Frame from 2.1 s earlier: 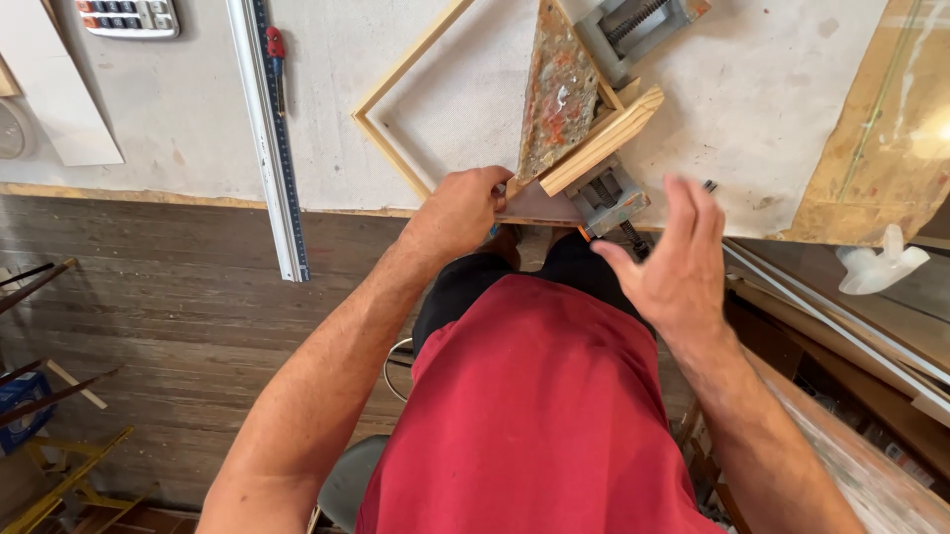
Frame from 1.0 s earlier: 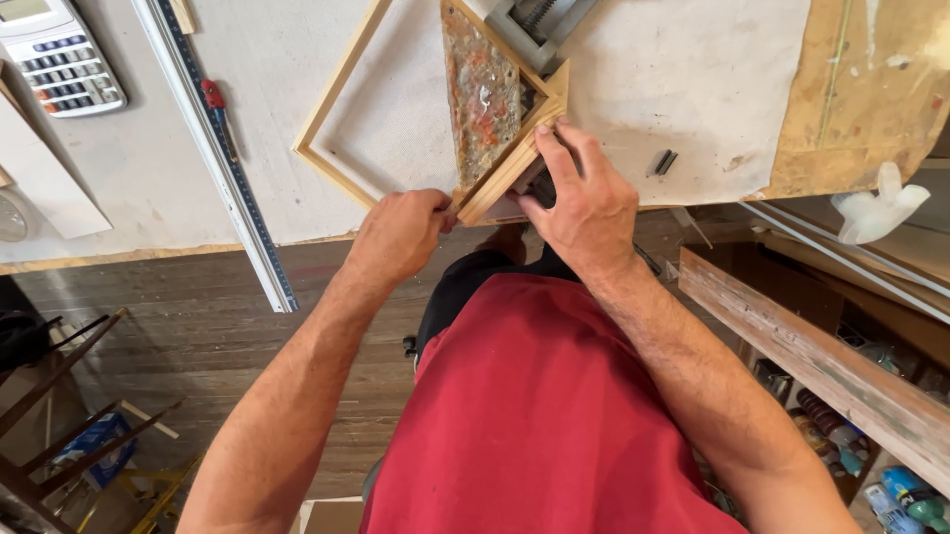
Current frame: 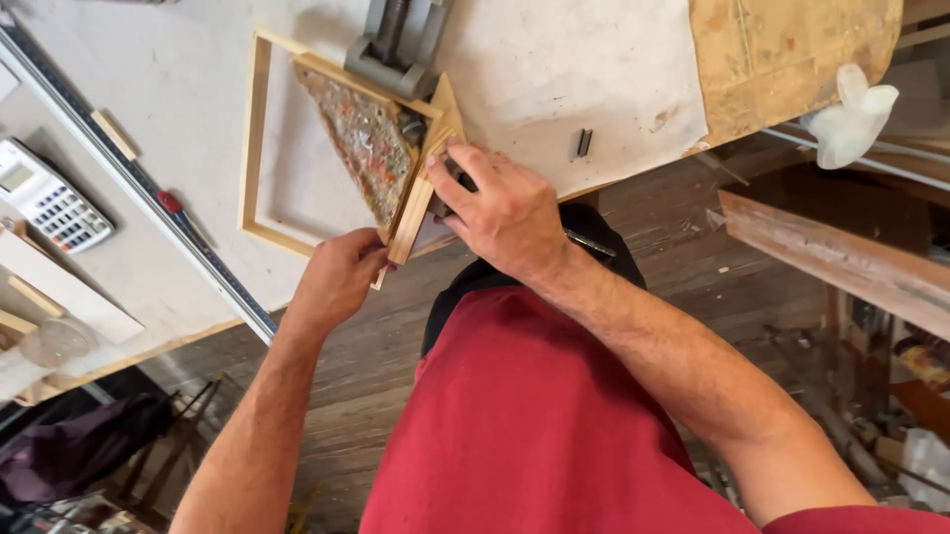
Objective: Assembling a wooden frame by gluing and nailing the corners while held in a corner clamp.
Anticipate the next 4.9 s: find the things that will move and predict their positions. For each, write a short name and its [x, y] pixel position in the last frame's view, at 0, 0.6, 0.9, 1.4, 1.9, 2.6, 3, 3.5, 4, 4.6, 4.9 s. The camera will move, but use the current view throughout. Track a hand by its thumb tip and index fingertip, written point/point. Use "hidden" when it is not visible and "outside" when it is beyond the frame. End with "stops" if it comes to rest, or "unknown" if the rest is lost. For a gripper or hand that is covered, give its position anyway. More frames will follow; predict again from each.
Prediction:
rectangular wooden frame: [338, 160] [338, 160] [339, 163] [342, 155] [341, 158] [342, 150] [335, 142] [327, 143] [327, 143] [327, 143] [325, 157]
gray metal corner clamp: [413, 119] [413, 119] [413, 119] [428, 125] [423, 125] [437, 122] [404, 137] stops
left hand: [394, 255]/[393, 253] [395, 254]/[392, 252] [395, 255]/[391, 250] [397, 255]/[394, 248] [392, 249]/[391, 242] [390, 241]/[393, 237] [370, 238]/[360, 218] [460, 283]/[464, 288] [461, 274]/[470, 277] [384, 277]/[383, 271] [373, 256]/[355, 245]
right hand: [450, 216]/[428, 166] [447, 216]/[433, 165] [444, 218]/[429, 166] [570, 217]/[565, 249] [563, 215]/[566, 253] [513, 248]/[547, 266] [535, 221]/[563, 217] [453, 132]/[493, 98] [439, 131]/[461, 119] outside unknown

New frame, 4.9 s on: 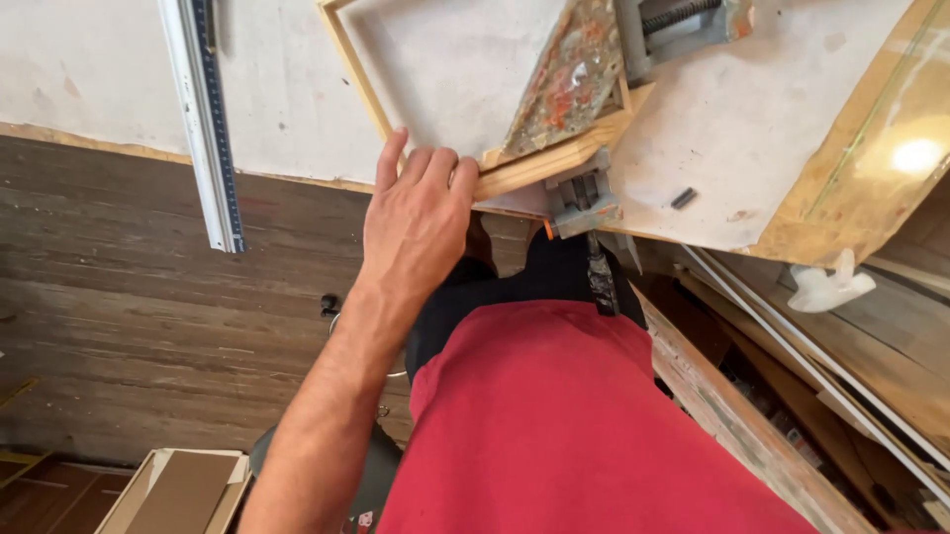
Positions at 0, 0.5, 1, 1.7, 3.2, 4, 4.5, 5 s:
rectangular wooden frame: [475, 52] [488, 39] [485, 39] [485, 31] outside stops
wooden-handled hammer: hidden [699, 169] [662, 159] [807, 165] stops
small strip of metal nails: [683, 197] [683, 197] [683, 197] hidden [578, 233] [580, 237] [579, 233] [576, 243]
left hand: [462, 184]/[462, 164] [470, 165]/[475, 150] [472, 163]/[479, 148] [448, 164]/[477, 144] [556, 252]/[562, 226] [587, 249]/[592, 236] [582, 247]/[591, 246] [591, 262]/[593, 244]

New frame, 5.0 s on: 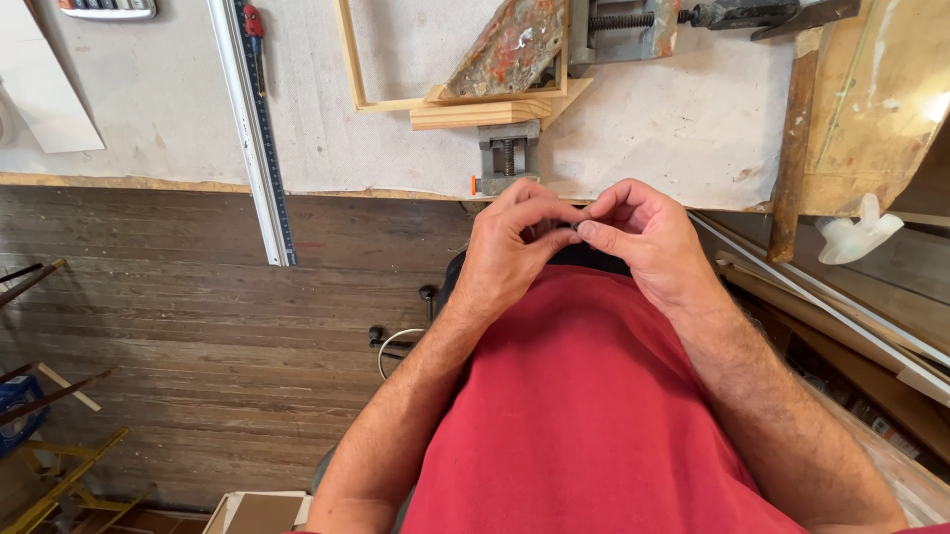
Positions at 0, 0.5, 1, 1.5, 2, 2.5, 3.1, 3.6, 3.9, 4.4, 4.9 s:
wooden-handled hammer: [797, 128] [797, 128] [797, 128] [797, 128] [797, 128] [797, 128] [815, 107] [780, 150] [636, 148] [639, 144] [692, 166]
small strip of metal nails: [577, 225] [596, 232] [669, 133] stops
left hand: [583, 231]/[581, 213] [591, 233]/[581, 220] [600, 228]/[589, 224] [594, 222]/[592, 218] [541, 94]/[548, 111] [546, 90]/[552, 112] [546, 86]/[549, 115] [540, 91]/[546, 116] [547, 87]/[548, 115] [544, 86]/[547, 114] [545, 104]/[534, 89]
right hand: [583, 228]/[595, 211] [598, 235]/[617, 219] [603, 224]/[598, 217] [605, 218]/[603, 216] [631, 203]/[620, 189] [655, 210]/[649, 197] [797, 141]/[827, 124] [726, 200]/[771, 149] [652, 210]/[651, 158] [646, 201]/[643, 152] [674, 239]/[682, 211]

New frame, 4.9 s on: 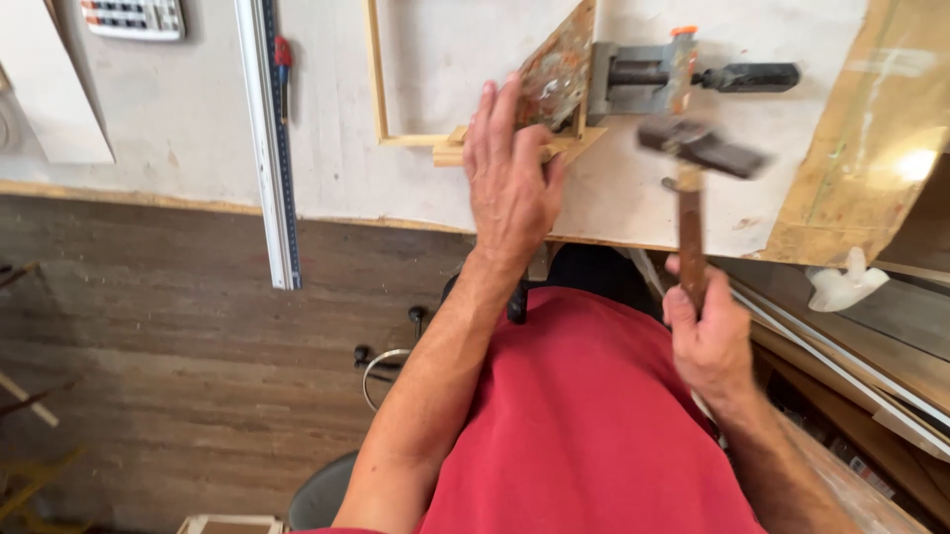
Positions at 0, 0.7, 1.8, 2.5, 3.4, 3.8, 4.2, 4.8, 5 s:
rectangular wooden frame: [478, 59] [478, 59] [478, 59] [478, 59] [478, 59] [495, 55] [508, 128] [532, 102] [532, 102]
gray metal corner clamp: [586, 111] [586, 111] [586, 111] [586, 111] [586, 111] [568, 149] [523, 243] [522, 224] [529, 217]
paint-stained triangular block: [557, 77] [557, 77] [557, 77] [557, 77] [557, 77] [549, 113] [524, 204] [541, 178] [541, 178]
mitered wooden spacer strip: [451, 156] [451, 156] [451, 156] [451, 156] [451, 156] [496, 165] [458, 212] [475, 175] [475, 175]
thin triangular wooden shim: [585, 142] [585, 142] [585, 142] [585, 142] [585, 142] [577, 171] [517, 250] [531, 220] [531, 220]
wooden-handled hammer: [690, 223] [619, 235] [631, 224] [684, 251] outside outside stops
left hand: [556, 157]/[547, 144] [552, 165]/[507, 79] [555, 164]/[508, 83] [555, 164]/[506, 81] [503, 255]/[484, 282] [518, 295]/[508, 298] [426, 315]/[420, 301] [423, 305]/[430, 276] [397, 300]/[378, 269]
right hand: [674, 291]/[681, 264] [632, 319]/[649, 280] [637, 321]/[658, 279] [656, 329]/[672, 320] [818, 45]/outside [718, 159]/[724, 126] [632, 302]/[647, 276] [616, 277]/[648, 255] [662, 282]/[634, 293]

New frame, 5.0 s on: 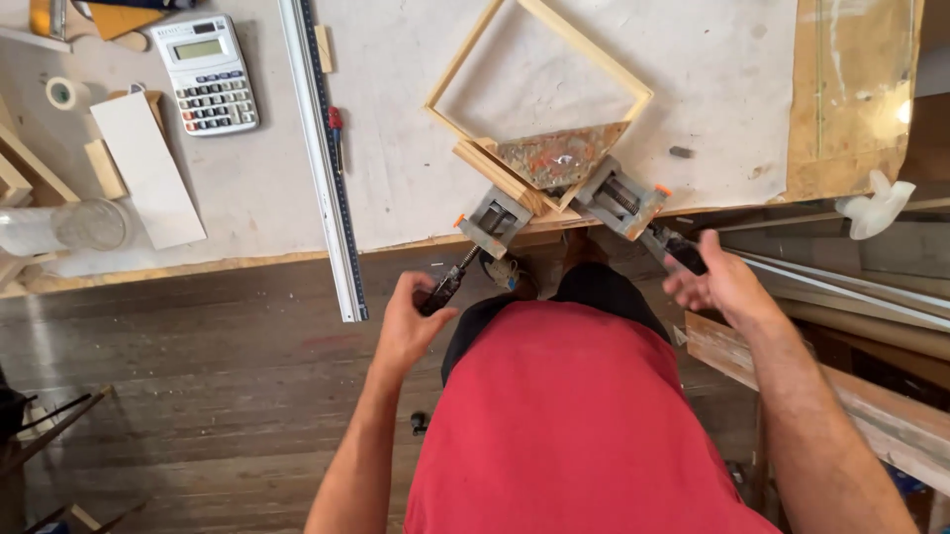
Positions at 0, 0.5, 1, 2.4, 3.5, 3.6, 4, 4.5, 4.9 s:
rectangular wooden frame: [539, 98] [539, 98] [539, 98] [539, 98] [547, 34] outside [655, 90] [695, 133] [684, 363]
gray metal corner clamp: [555, 200] [558, 181] [558, 180] [559, 174] [562, 153] stops
paint-stained triangular block: [561, 157] [561, 157] [561, 157] [561, 157] [772, 1] outside stops
left hand: [451, 307]/[430, 283] [406, 270]/[423, 270] [407, 273]/[443, 305] [537, 210]/[488, 174] [536, 115]/[537, 98] [518, 45]/[512, 0] [549, 103]/[548, 61] [594, 182]/[596, 129] [645, 439]/[675, 390]
right hand: [694, 237]/[670, 259] [706, 234]/[683, 252] [688, 242]/[698, 230] [571, 181]/[603, 94] [760, 75]/[817, 26] [771, 66]/[822, 21] [839, 24]/[767, 32] [786, 67]/outside [767, 403]/[750, 300]

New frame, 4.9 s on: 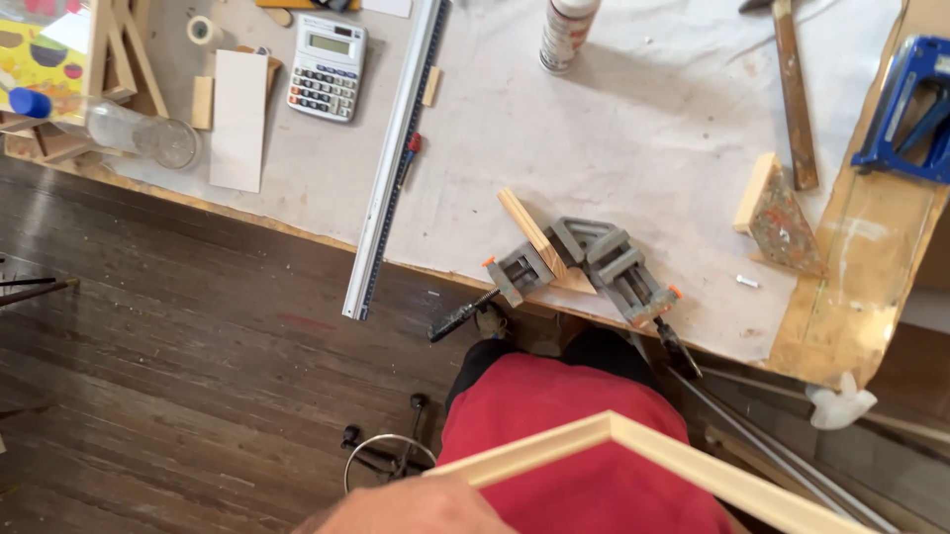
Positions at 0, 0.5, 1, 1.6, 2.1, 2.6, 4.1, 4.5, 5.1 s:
rectangular wooden frame: [623, 482] [638, 378] [610, 361] [616, 321] [595, 305] [572, 254] [597, 152] stops
left hand: [574, 529]/[609, 500] [593, 418]/[609, 354] [569, 384]/[583, 341] [525, 324]/[538, 278] [528, 285]/[546, 251] [562, 246]/[567, 220] [649, 211]/[664, 191] stops
right hand: [669, 531]/[681, 455] [594, 382]/[614, 323] [642, 312]/[629, 278] [770, 271]/[777, 240] [779, 273]/[791, 224] [692, 294]/[727, 248] [733, 124]/[710, 105] [725, 125]/[697, 110] [745, 116]/[734, 94]

